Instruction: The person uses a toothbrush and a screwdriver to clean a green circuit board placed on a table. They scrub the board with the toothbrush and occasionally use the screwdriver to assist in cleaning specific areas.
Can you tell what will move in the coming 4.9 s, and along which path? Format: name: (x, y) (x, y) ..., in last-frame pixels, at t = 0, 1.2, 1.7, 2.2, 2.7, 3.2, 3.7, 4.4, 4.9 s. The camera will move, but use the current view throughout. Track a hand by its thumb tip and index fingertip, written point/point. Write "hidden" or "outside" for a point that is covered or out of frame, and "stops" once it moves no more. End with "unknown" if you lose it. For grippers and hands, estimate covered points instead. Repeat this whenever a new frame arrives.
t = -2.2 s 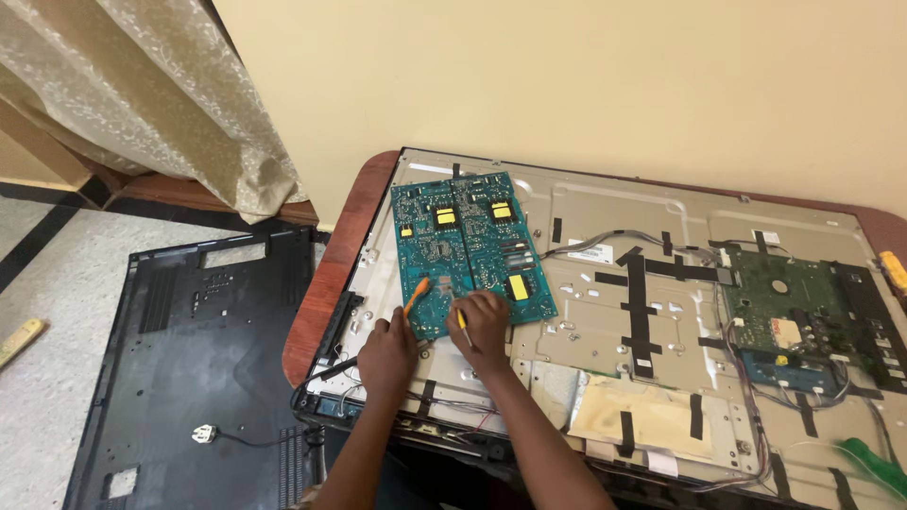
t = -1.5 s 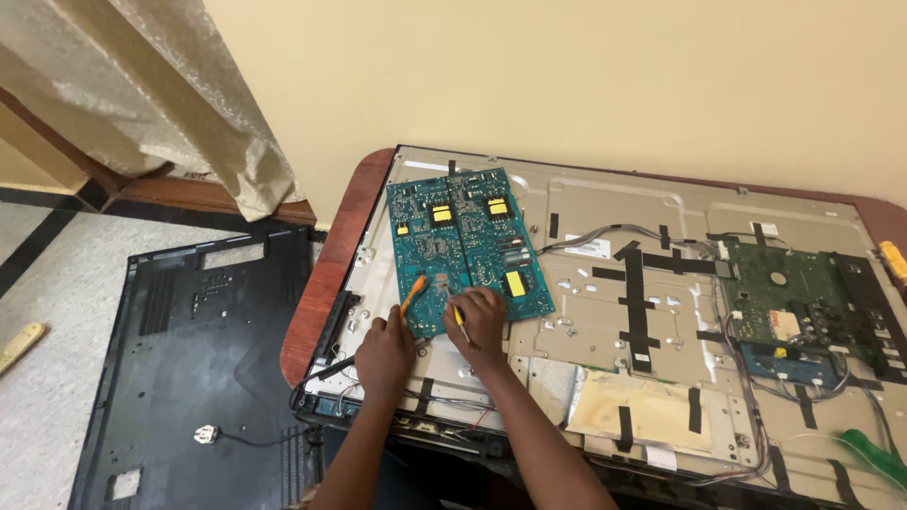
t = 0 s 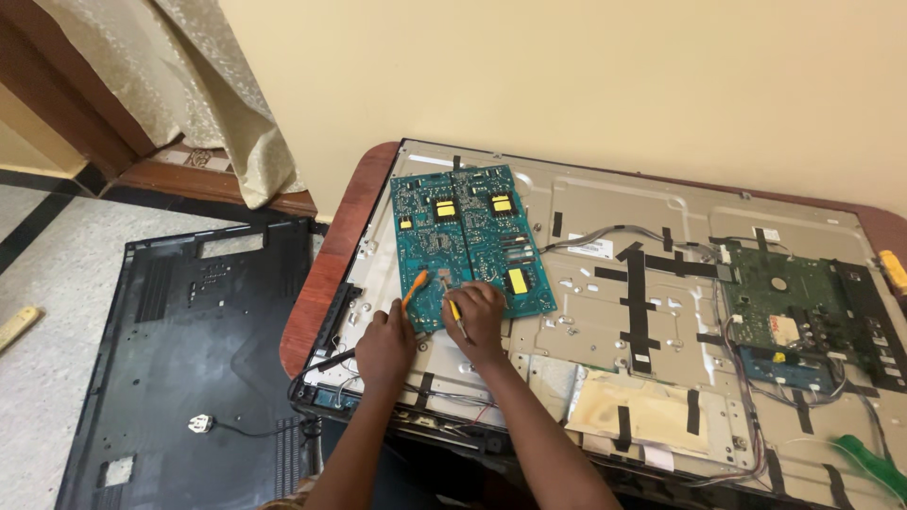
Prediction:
orange toothbrush: (411, 293) (430, 296) (422, 298) (433, 302) (430, 293) (422, 286) stops
left hand: (404, 315)/(396, 300) (419, 324)/(414, 296) (414, 320)/(412, 295) (425, 319)/(423, 310) (421, 316)/(419, 298) (417, 312)/(411, 289) (414, 311)/(406, 286) stops
right hand: (445, 303)/(446, 298) (458, 300)/(462, 296) (469, 299)/(473, 297) (461, 300)/(467, 297) (453, 303)/(457, 300) (456, 303)/(459, 298) stops

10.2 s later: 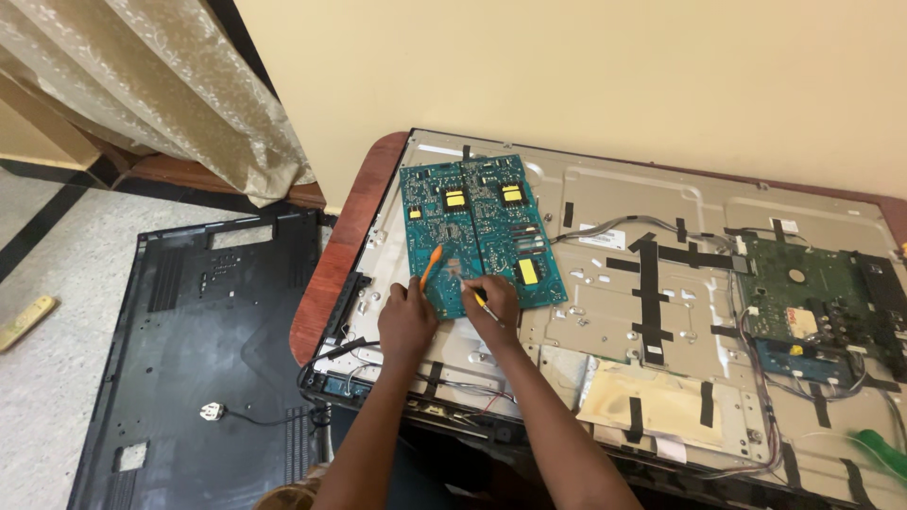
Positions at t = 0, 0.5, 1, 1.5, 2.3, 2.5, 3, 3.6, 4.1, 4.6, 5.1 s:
small yellow screwdriver: (479, 299) (473, 297) (460, 302) (459, 305) (462, 301) (468, 303) (462, 297) (467, 301) stops
right hand: (465, 289)/(469, 286) (459, 289)/(463, 285) (451, 297)/(449, 289) (447, 298)/(447, 292) (453, 295)/(451, 287) (453, 292)/(453, 287) (453, 292)/(453, 286) (454, 293)/(453, 287) (462, 292)/(463, 284) stops

